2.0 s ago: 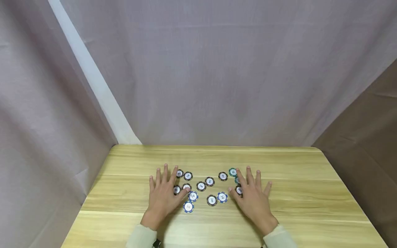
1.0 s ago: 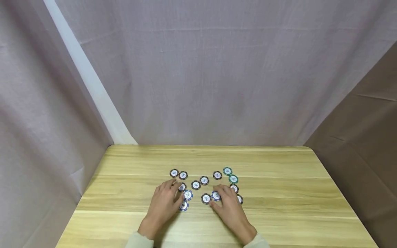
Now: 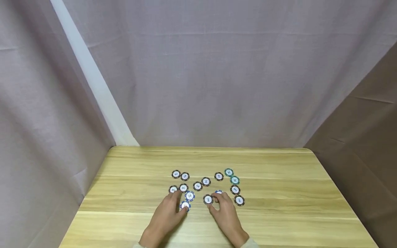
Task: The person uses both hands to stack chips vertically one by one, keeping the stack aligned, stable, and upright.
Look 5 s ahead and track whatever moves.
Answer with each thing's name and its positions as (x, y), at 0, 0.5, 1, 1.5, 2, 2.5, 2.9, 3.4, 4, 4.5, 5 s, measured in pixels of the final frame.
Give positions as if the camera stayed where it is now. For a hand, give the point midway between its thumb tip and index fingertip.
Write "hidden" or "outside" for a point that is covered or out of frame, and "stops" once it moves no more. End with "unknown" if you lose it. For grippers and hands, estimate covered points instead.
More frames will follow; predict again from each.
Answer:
blue poker chip: (185, 207) (185, 207) (185, 206) (186, 206) (186, 207) (190, 201) (199, 196) (205, 194) stops
left hand: (192, 199) (193, 203) (193, 205) (193, 206) (191, 208) (196, 200) (205, 196) (211, 193) (211, 191) (206, 187) (206, 186)
right hand: (217, 200) (215, 199) (213, 197) stops

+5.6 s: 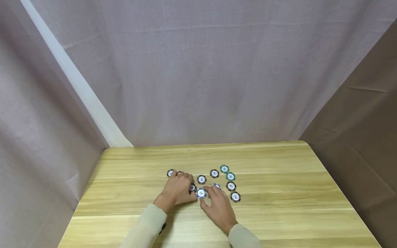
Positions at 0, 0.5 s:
brown poker chip: (192, 187) (200, 191)
left hand: (200, 188) (208, 190)

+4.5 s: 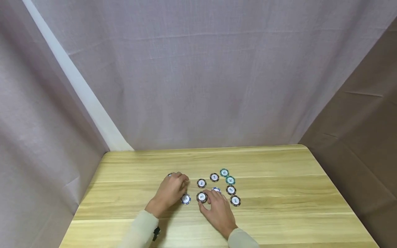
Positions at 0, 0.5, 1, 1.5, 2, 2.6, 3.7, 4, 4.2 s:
brown poker chip: (180, 179) (181, 180) (181, 183) (192, 191) (202, 196) stops
left hand: (194, 183) (189, 180) (186, 184) (200, 191) (209, 194) (192, 194) (175, 196) (175, 197) (178, 197)

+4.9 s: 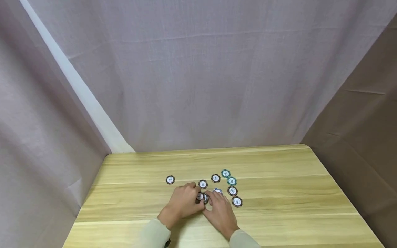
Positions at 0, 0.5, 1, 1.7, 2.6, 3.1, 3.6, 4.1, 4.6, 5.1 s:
brown poker chip: (170, 180) (170, 180) (170, 180) (170, 180) (173, 185) (192, 191) (203, 196) stops
left hand: (207, 196) (210, 197) (202, 189) (176, 181) (180, 187) (198, 192) (210, 196) (209, 194) (205, 184) (210, 184)

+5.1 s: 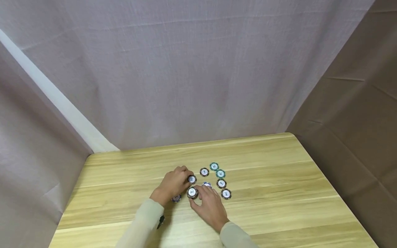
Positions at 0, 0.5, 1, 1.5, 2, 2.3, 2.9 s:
brown poker chip: (192, 179) (186, 178) (192, 190) stops
left hand: (199, 179) (192, 180) (197, 191) (198, 193) (198, 193) (200, 189) (209, 172)

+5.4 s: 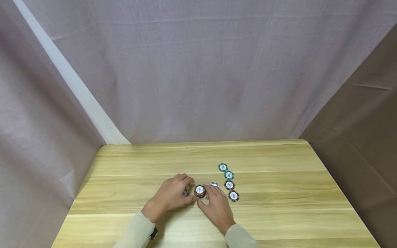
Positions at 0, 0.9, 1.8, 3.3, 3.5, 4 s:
blue poker chip: (185, 194) (183, 194) (182, 193) (200, 189) stops
left hand: (201, 189) (190, 194) (187, 194) (206, 189) stops

